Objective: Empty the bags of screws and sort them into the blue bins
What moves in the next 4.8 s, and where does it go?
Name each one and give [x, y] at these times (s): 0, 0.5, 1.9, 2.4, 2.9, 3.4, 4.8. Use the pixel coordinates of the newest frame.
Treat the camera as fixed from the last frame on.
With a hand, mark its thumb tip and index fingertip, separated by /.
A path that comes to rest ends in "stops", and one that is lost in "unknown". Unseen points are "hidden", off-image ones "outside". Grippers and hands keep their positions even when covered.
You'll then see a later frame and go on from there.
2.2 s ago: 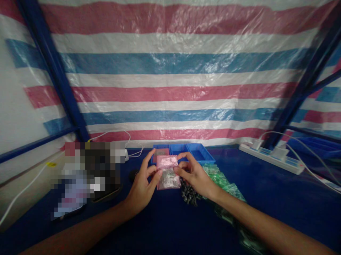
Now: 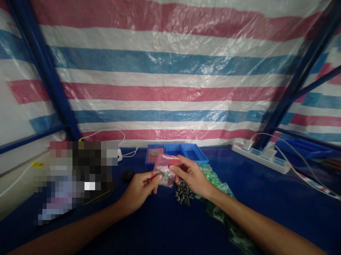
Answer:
pink plastic bag of screws: [165, 171] [166, 163] [155, 155] stops
pile of loose metal screws: [184, 193] [184, 193] [184, 193] [184, 193] [184, 193] [183, 188] [177, 185]
left hand: [161, 176]/[156, 191] [159, 172]/[158, 185] [158, 177]/[159, 162] [166, 186]/[168, 168] [196, 209]/[189, 175] [193, 199]/[189, 180] [183, 191]/[179, 183]
right hand: [170, 167]/[172, 170] [166, 159]/[171, 159] [161, 159]/[159, 150] [178, 163]/[172, 148] [203, 201]/[193, 177] [201, 194]/[191, 185] [185, 182]/[184, 186]

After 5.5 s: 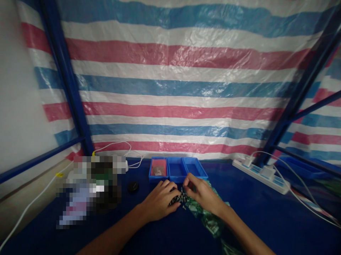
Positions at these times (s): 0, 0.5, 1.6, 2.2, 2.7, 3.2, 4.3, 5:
single small metal screw: [184, 187] [180, 164] [180, 165] [187, 164] [188, 164] [184, 163] [181, 170] [183, 171]
left hand: [180, 205]/[180, 199] [180, 205]/[181, 198] [180, 204]/[182, 198] [180, 202]/[182, 197] [181, 204]/[181, 199] [180, 205]/[179, 198] [177, 201]/[176, 196] [176, 200]/[174, 196]
right hand: [186, 186]/[186, 188] [182, 163]/[179, 162] [182, 165]/[180, 163] [189, 165]/[186, 162] [190, 165]/[186, 164] [186, 161]/[181, 161] [183, 170]/[180, 166] [185, 172]/[180, 169]

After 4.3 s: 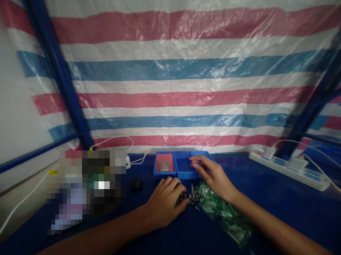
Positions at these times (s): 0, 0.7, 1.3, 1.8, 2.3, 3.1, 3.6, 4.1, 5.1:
single small metal screw: [191, 164] [193, 165] [191, 172] [194, 165] [194, 164] [191, 165] [190, 165] [188, 168] [187, 170]
left hand: [188, 201]/[186, 194] [187, 200]/[184, 194] [187, 201]/[185, 195] [188, 200]/[186, 194] [192, 208]/[194, 187] [187, 197]/[188, 198] [185, 195]/[188, 195] [184, 196]/[188, 195] [184, 197]/[185, 198]
right hand: [194, 164]/[189, 160] [197, 166]/[189, 163] [190, 175]/[191, 174] [195, 163]/[190, 162] [193, 166]/[194, 163] [191, 165]/[191, 164] [190, 166]/[190, 165] [189, 168]/[188, 168] [188, 171]/[186, 170]

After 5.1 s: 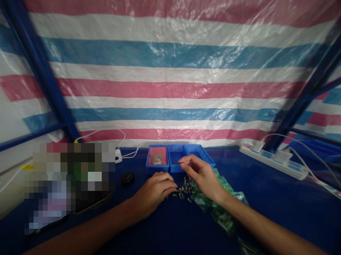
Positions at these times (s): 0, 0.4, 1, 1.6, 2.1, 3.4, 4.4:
left hand: [177, 190]/[178, 190] [176, 187]/[179, 187] [169, 182]/[177, 180] [170, 183]/[176, 181] [169, 184]/[172, 187] [162, 185]/[170, 184] [163, 185]/[169, 187]
right hand: [181, 164]/[179, 163] [182, 165]/[179, 164] [182, 165]/[179, 165] [183, 164]/[180, 164] [187, 158]/[183, 159] [182, 165]/[180, 162] [186, 159]/[182, 159]

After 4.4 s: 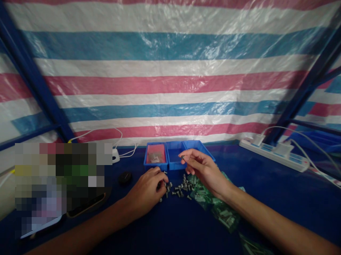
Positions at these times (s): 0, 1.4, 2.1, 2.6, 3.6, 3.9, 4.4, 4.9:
left hand: [162, 183]/[168, 185] [159, 177]/[170, 178] [163, 177]/[169, 175] [165, 180]/[167, 182] [163, 182]/[168, 183] [165, 179]/[168, 181] stops

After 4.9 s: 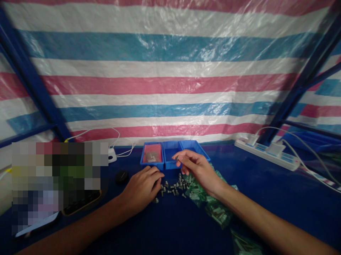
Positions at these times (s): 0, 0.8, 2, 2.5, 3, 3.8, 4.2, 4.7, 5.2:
single small metal screw: [176, 158] [177, 158] [177, 159] [177, 159] [177, 159] [183, 158] [183, 158] [180, 157] [178, 161]
left hand: [161, 179]/[166, 179] [161, 181]/[165, 182] [159, 183]/[166, 177] [159, 191]/[160, 191] [159, 189]/[158, 193] [159, 187]/[159, 191] [158, 183]/[159, 188] [153, 185]/[159, 190] [148, 194]/[158, 192]
right hand: [178, 155]/[174, 159] [178, 155]/[175, 159] [175, 162]/[177, 158] [175, 162]/[177, 158] [175, 161]/[176, 159] [182, 151]/[185, 169] [181, 151]/[187, 170] [177, 160]/[181, 158] [176, 163]/[180, 161]

